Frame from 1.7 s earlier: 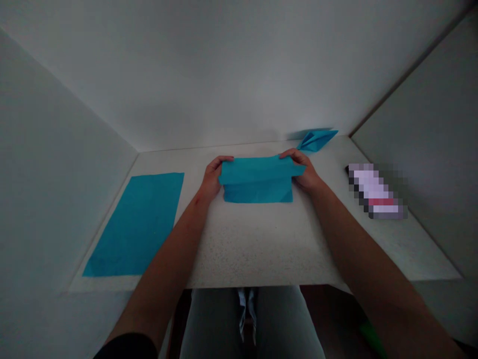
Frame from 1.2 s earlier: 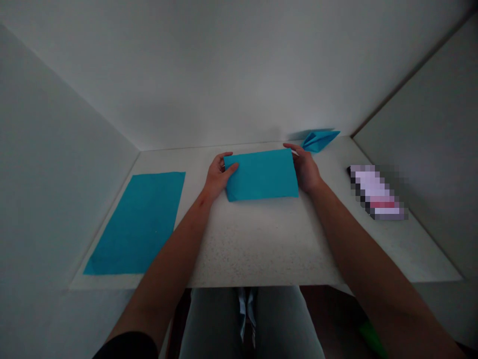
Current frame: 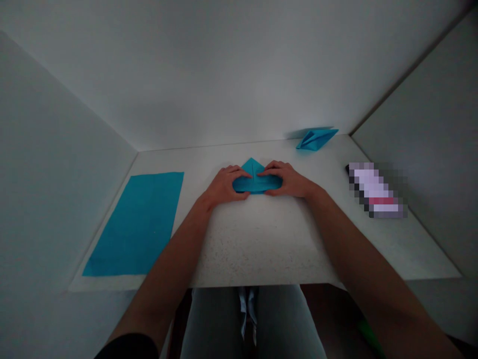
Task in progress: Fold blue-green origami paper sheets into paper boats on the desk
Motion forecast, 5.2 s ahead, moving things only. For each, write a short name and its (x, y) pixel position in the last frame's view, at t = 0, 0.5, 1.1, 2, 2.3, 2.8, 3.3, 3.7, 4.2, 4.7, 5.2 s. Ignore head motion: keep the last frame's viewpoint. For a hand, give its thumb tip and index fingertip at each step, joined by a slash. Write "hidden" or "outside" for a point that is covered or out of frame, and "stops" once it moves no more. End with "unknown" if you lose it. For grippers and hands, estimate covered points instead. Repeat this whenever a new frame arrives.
blue-green origami paper sheet: (254, 178) (255, 177) (254, 170) (255, 159) (255, 157) (259, 164) (256, 167) (256, 164) (255, 166) (245, 166) (238, 162)
left hand: (248, 193)/(251, 179) (243, 178)/(234, 171) (235, 164)/(228, 170) (222, 162)/(229, 155) (227, 165)/(229, 154) (232, 160)/(229, 164) (221, 158)/(226, 155) (229, 162)/(229, 154) (234, 162)/(231, 163) (225, 155)/(223, 159) (216, 152)/(216, 157)
right hand: (264, 194)/(257, 178) (270, 172)/(274, 169) (275, 160)/(278, 162) (284, 156)/(276, 155) (280, 161)/(277, 151) (281, 156)/(283, 156) (276, 164)/(280, 165) (278, 160)/(281, 162) (276, 161)/(279, 162) (276, 167)/(270, 149) (271, 175)/(267, 150)

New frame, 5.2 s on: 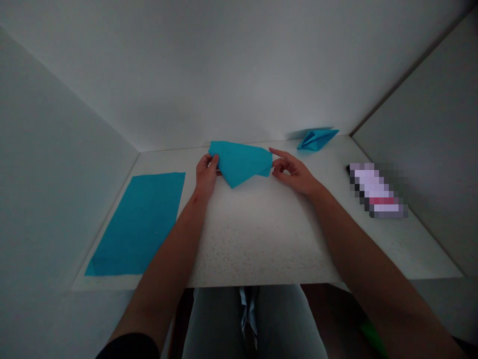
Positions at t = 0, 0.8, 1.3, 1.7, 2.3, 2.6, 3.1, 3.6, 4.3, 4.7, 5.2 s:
blue-green origami paper sheet: (239, 163) (244, 162) (252, 161) (256, 167) (255, 151) (254, 151) (254, 153) (256, 156) (259, 174) stops
left hand: (217, 153)/(217, 158) (224, 155)/(221, 160) (229, 159)/(225, 155) (225, 161)/(229, 156) (232, 159)/(225, 158) (234, 162)/(230, 158) (235, 162)/(231, 157) (239, 167)/(236, 160) (251, 176)/(245, 181) (248, 183)/(249, 173) (245, 178)/(245, 171)
right hand: (272, 175)/(267, 150) (269, 170)/(271, 167) (275, 160)/(277, 147) (282, 161)/(275, 154) (277, 157)/(279, 156) (277, 160)/(277, 153) (275, 161)/(275, 153) (277, 158)/(280, 156) (269, 168)/(265, 166) (263, 183)/(258, 176) (268, 173)/(268, 168)

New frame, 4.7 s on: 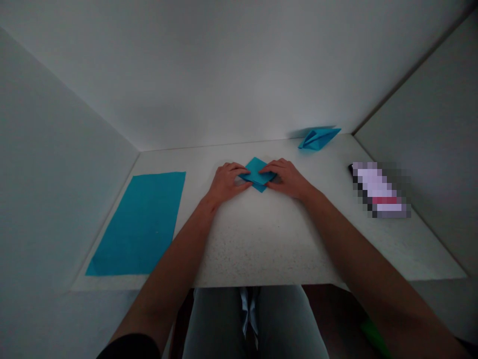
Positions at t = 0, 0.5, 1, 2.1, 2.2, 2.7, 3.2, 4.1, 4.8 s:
blue-green origami paper sheet: (258, 174) (259, 176) (257, 166) (256, 164) (256, 166) (259, 177) (256, 175) (255, 170) (258, 165)
left hand: (249, 182)/(250, 172) (245, 178)/(245, 170) (242, 169)/(240, 166) (245, 170)/(243, 161) (245, 168)/(243, 166) (260, 190)/(254, 177) (251, 178)/(254, 163) (249, 170)/(245, 164) (245, 165)/(243, 167)
right hand: (264, 183)/(258, 175) (269, 173)/(269, 168) (272, 164)/(272, 162) (272, 166)/(269, 158) (272, 163)/(271, 159) (259, 177)/(257, 155) (263, 173)/(256, 156) (262, 170)/(263, 160) (270, 160)/(274, 161)

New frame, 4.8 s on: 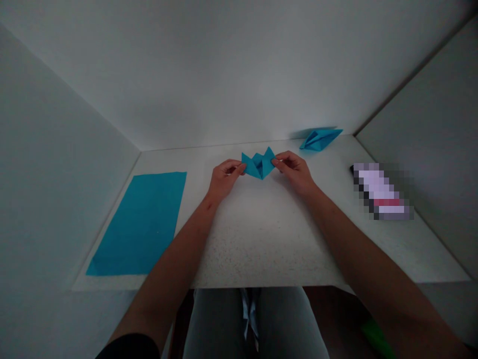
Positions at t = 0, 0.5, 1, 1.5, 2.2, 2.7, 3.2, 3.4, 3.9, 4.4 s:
blue-green origami paper sheet: (259, 166) (258, 157) (258, 169) (257, 164) (257, 166) (255, 162) (250, 161) (246, 165) (246, 165) (256, 164)
left hand: (246, 165)/(245, 167) (244, 164)/(237, 159) (253, 172)/(248, 175) (252, 169)/(247, 168) (236, 155)/(240, 160) (225, 150)/(235, 157) (222, 153)/(232, 156) (222, 154)/(232, 159) (217, 153)/(228, 158) (233, 159)/(236, 158)
right hand: (272, 161)/(275, 161) (277, 157)/(281, 158) (264, 172)/(267, 177) (273, 160)/(269, 159) (265, 168)/(268, 173) (278, 155)/(270, 152) (270, 166)/(270, 150) (266, 171)/(264, 161) (265, 174)/(264, 170) (271, 162)/(266, 161)

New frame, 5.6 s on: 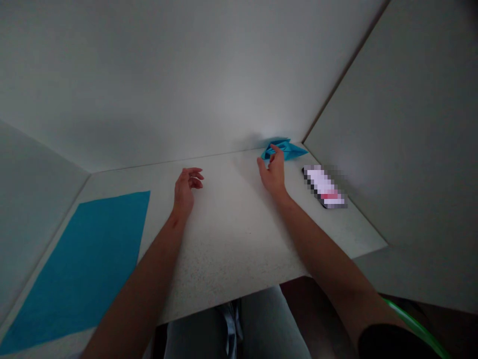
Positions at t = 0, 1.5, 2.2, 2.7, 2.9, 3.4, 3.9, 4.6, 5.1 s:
blue-green origami paper sheet: (88, 264) (228, 211) (227, 205) (221, 200) (217, 197) (212, 197) (217, 197) stops
left hand: (184, 165)/(200, 172) (216, 200)/(207, 180) (217, 207)/(212, 183) (207, 188)/(205, 187) (198, 176)/(195, 176) (195, 181)/(190, 186) (220, 197)/(214, 188) (214, 195)/(217, 184) (220, 199)/(220, 187)
right hand: (258, 158)/(267, 145) (233, 178)/(232, 173) (234, 205)/(228, 184) (238, 183)/(241, 181) (245, 168)/(245, 167) (236, 190)/(235, 168) (234, 186)/(238, 157) (228, 196)/(223, 195) (228, 192)/(227, 185)

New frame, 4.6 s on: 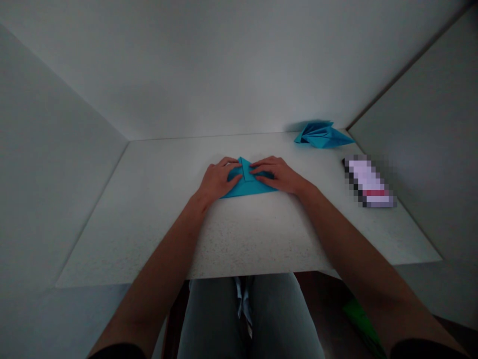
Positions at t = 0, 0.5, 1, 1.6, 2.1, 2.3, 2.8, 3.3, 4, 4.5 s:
blue-green origami paper sheet: (248, 181) (250, 180) (248, 175) (249, 172) (250, 170) (250, 168) (248, 170) (248, 171) (249, 167) (249, 160)
left hand: (240, 175)/(244, 164) (246, 180)/(247, 169) (247, 186)/(247, 171) (247, 190)/(248, 172) (246, 177)/(245, 174) (247, 181)/(244, 176) (241, 176)/(242, 174) (233, 172)/(230, 164) (236, 174)/(229, 169) (237, 170)/(231, 168)
right hand: (256, 178)/(249, 176) (255, 174)/(254, 167) (258, 191)/(253, 173) (261, 183)/(256, 176) (259, 182)/(253, 163) (260, 179)/(254, 159) (260, 175)/(254, 164) (264, 162)/(267, 157) (263, 164)/(265, 149) (263, 168)/(260, 147)

